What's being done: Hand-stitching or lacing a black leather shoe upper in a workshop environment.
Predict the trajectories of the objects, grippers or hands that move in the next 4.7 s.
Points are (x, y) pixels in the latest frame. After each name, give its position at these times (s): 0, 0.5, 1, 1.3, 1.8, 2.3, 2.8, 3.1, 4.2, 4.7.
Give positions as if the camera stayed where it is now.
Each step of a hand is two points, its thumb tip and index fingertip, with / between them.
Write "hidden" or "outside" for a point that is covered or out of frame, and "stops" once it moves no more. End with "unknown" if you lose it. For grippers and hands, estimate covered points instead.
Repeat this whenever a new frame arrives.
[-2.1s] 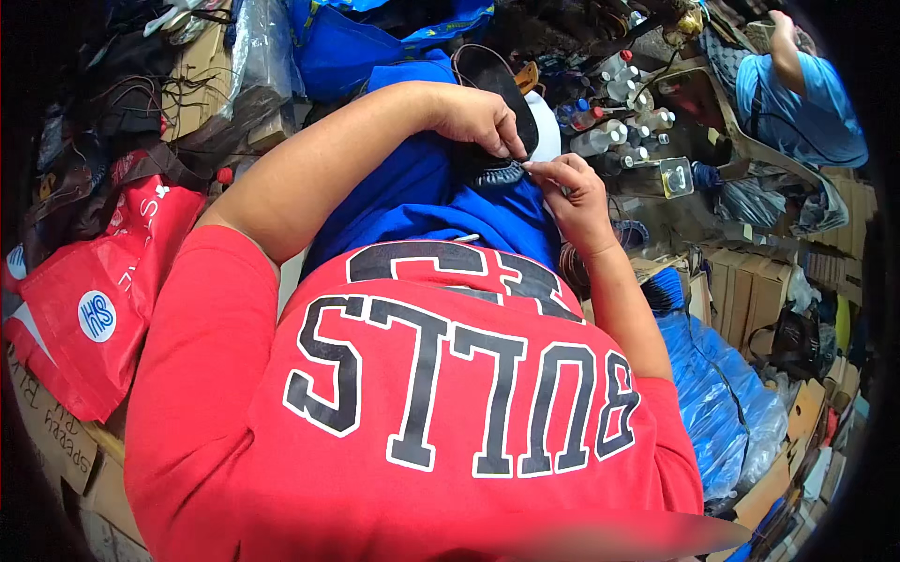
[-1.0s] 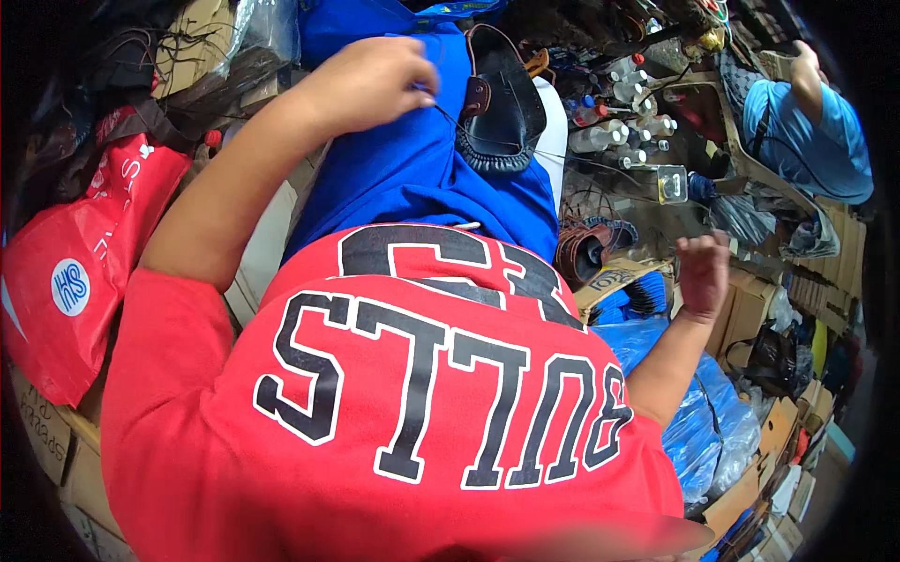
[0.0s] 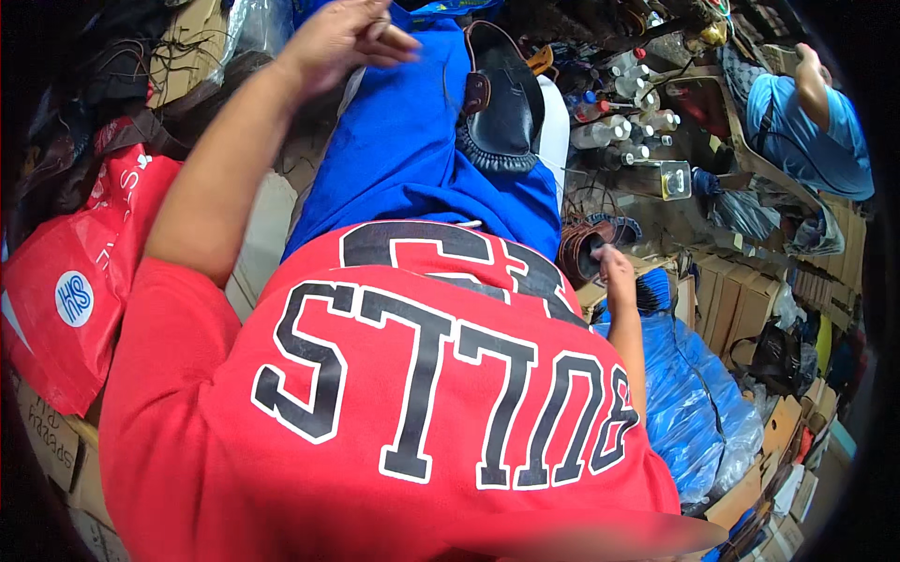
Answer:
black leather shoe upper: (501, 101) (499, 103) (470, 75) (495, 88) (511, 76) (505, 88) stops
dark stitching thread with needles: (447, 87) (449, 113) (449, 113) (432, 98) (399, 71) (550, 171) (541, 153) (539, 150) (527, 142) (509, 140)
left hand: outside/(374, 36) (478, 65)/(458, 41) (419, 15)/(396, 2) (454, 12)/outside (506, 155)/(503, 136) (529, 135)/(528, 119) (520, 129)/(530, 129) (520, 130)/(531, 132) (512, 97)/(538, 94) (471, 130)/(480, 126)
right hand: (608, 246)/(594, 255) (524, 142)/(532, 96) (490, 131)/(503, 125) (512, 147)/(530, 159) (532, 142)/(552, 138) (580, 185)/(581, 193) (561, 166)/(561, 156) (564, 167)/(556, 152) (540, 161)/(532, 143) (538, 175)/(526, 150)

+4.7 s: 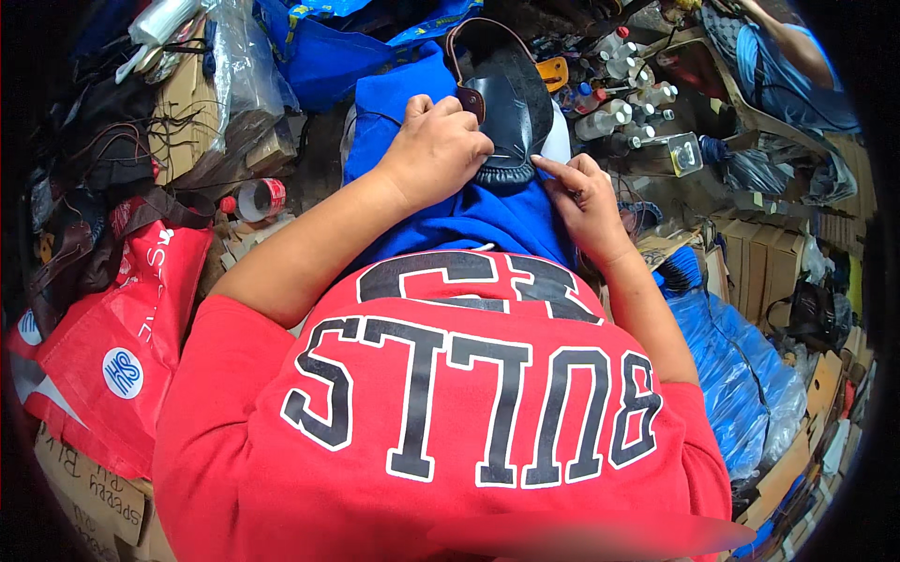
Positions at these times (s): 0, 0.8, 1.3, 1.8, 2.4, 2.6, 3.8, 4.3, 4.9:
black leather shoe upper: (503, 107) (507, 107) (507, 106) (511, 99) (511, 99) (509, 97) (510, 134) (510, 134) (514, 118)
dark stitching thread with needles: (517, 157) (524, 156) (520, 155) (529, 154) (545, 159) (563, 161) (583, 133) (416, 120) (552, 145)
left hand: (479, 154)/(487, 149) (495, 145)/(508, 147) (483, 155)/(495, 149) (510, 160)/(514, 145) (497, 144)/(504, 146) (502, 154)/(509, 155) (545, 132)/(540, 142) (135, 122)/(132, 116) (525, 141)/(534, 122)
right hand: (551, 186)/(536, 164) (563, 176)/(538, 160) (551, 178)/(537, 157) (540, 165)/(533, 154) (560, 176)/(567, 173) (592, 164)/(595, 164) (669, 89)/(646, 90) (694, 248)/(694, 241) (566, 150)/(563, 139)

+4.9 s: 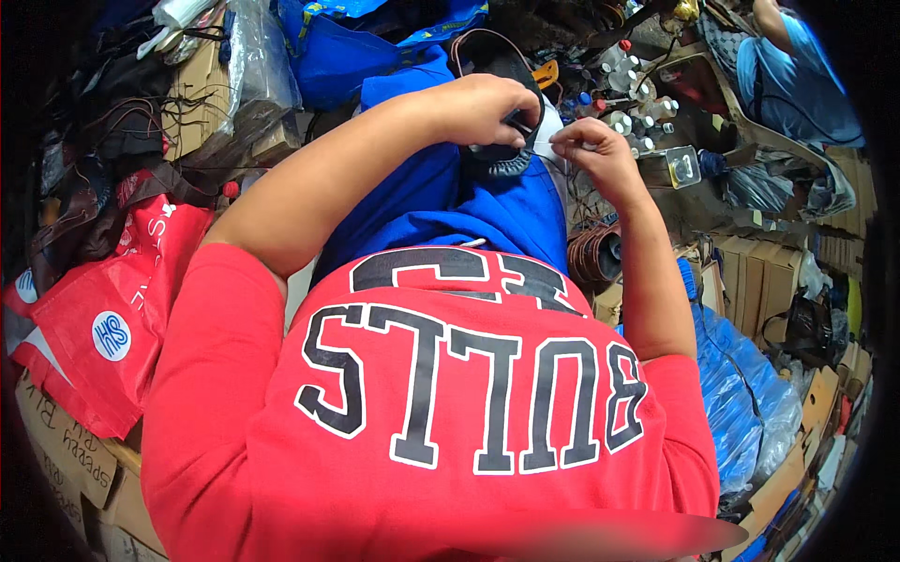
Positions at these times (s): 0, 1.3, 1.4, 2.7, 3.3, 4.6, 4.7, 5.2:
black leather shoe upper: (499, 104) (493, 114) (495, 111) (491, 113) (485, 93) (483, 105) stops
dark stitching thread with needles: (546, 146) (521, 153) (522, 153) (528, 130) (521, 139) (543, 149) (562, 142) (512, 139)
left hand: (518, 138)/(528, 121) (498, 141)/(512, 113) (494, 141)/(505, 111) (501, 126)/(480, 115) (514, 138)/(515, 127) (437, 73)/(442, 77) (454, 47)/(477, 66) (387, 66)/(393, 71)
right hand: (559, 151)/(556, 140) (534, 163)/(535, 160) (541, 165)/(541, 166) (532, 127)/(541, 89) (525, 145)/(547, 141) (613, 123)/(589, 125) (612, 122)/(590, 126) (605, 162)/(590, 170)

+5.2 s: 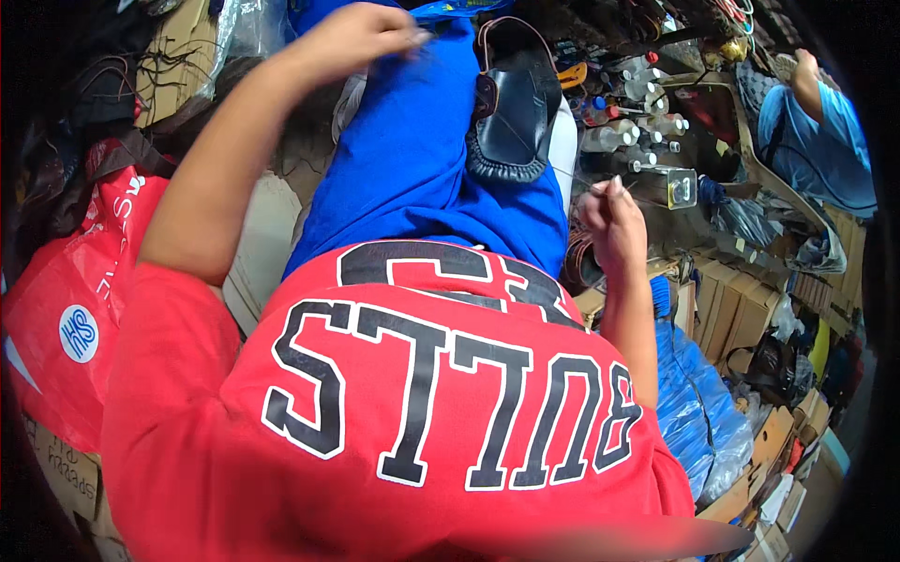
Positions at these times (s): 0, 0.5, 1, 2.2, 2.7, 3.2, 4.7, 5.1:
black leather shoe upper: (515, 104) (510, 112) (497, 118) (508, 122) (513, 122) (508, 118) (523, 119) (523, 117)
dark stitching thread with needles: (523, 143) (456, 162) (517, 154) (550, 180) (540, 172) (539, 171) (524, 163) (519, 163)
left hand: (398, 39)/(404, 45) (535, 136)/(544, 113) (551, 147)/(545, 114) (540, 153)/(547, 147) (534, 152)/(549, 151) (517, 162)/(545, 152) (484, 155)/(499, 152) (484, 155)/(499, 155)
right hand: (613, 180)/(596, 185) (598, 189)/(596, 168) (535, 196)/(534, 167) (567, 190)/(562, 176) (554, 187)/(552, 180) (560, 185)/(554, 179) (564, 198)/(541, 174) (567, 193)/(539, 170)

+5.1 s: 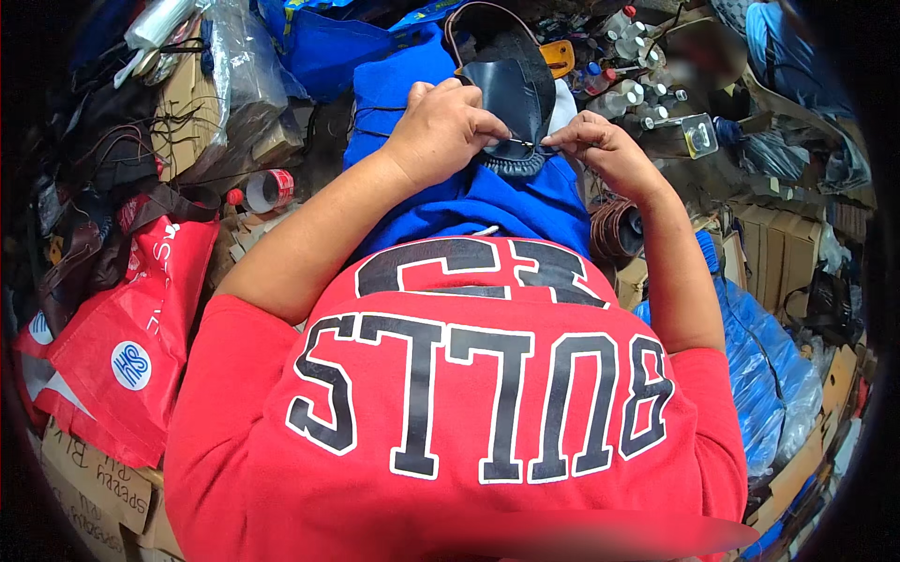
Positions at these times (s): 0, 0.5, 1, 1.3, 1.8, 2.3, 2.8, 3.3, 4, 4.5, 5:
dark stitching thread with needles: (526, 142) (529, 141) (531, 144) (532, 144) (525, 139) (539, 141) (540, 139) (564, 155) (536, 129) (449, 110) (452, 111)
left hand: (489, 140)/(502, 137) (497, 135)/(508, 133) (494, 137)/(508, 139) (500, 137)/(513, 141) (493, 133)/(505, 131) (515, 147)/(512, 131) (499, 138)/(501, 133) (509, 134)/(514, 132) (503, 138)/(509, 136) (374, 83)/(374, 79) (320, 113)/(327, 102)
right hand: (579, 160)/(546, 143) (581, 161)/(544, 143) (581, 160)/(546, 142) (575, 164)/(543, 145) (559, 158)/(542, 141) (551, 154)/(542, 138) (562, 146)/(566, 146) (602, 172)/(608, 173) (563, 145)/(556, 140) (668, 127)/(662, 120) (624, 176)/(620, 168)

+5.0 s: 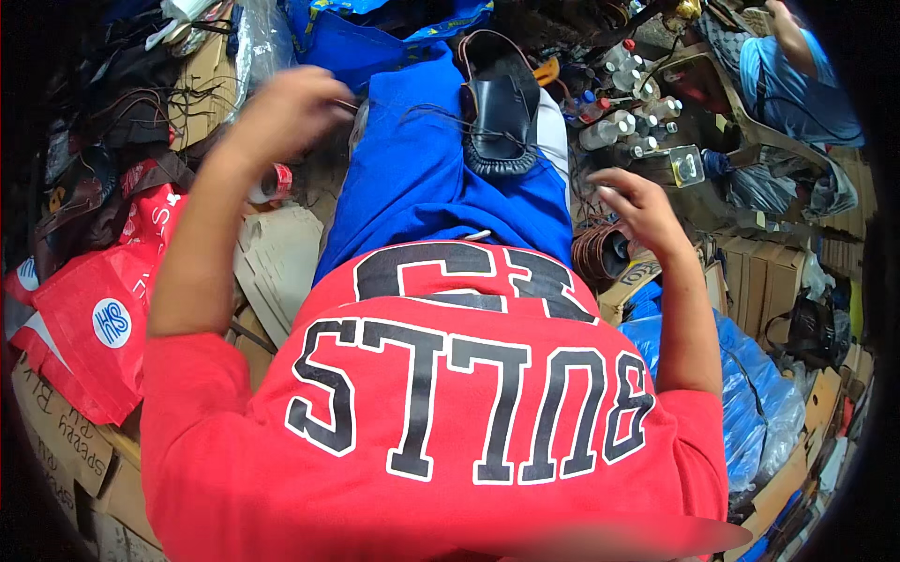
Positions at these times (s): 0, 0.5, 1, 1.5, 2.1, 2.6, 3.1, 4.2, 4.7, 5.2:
black leather shoe upper: (501, 105) (501, 105) (500, 103) (502, 104) (498, 97) (490, 106) (493, 99) (481, 101) (493, 98) (492, 100)
dark stitching thread with needles: (450, 118) (450, 109) (542, 147) (534, 149) (527, 148) (516, 147) (517, 142) (502, 132) (400, 106) (400, 106)
left hand: (330, 108)/(337, 99) (318, 68)/(322, 45) (519, 141)/(533, 117) (519, 143)/(524, 132) (502, 145)/(529, 152) (500, 143)/(516, 140) (507, 141)/(522, 124) (398, 42)/(384, 82) (495, 173)/(496, 145) (477, 176)/(477, 156)
right hand: (607, 190)/(604, 183) (674, 242)/(667, 229) (557, 148)/(550, 141) (542, 163)/(538, 152) (545, 164)/(534, 159) (554, 158)/(529, 152) (534, 156)/(526, 150) (614, 138)/(605, 164) (545, 106)/(545, 78) (513, 141)/(540, 146)

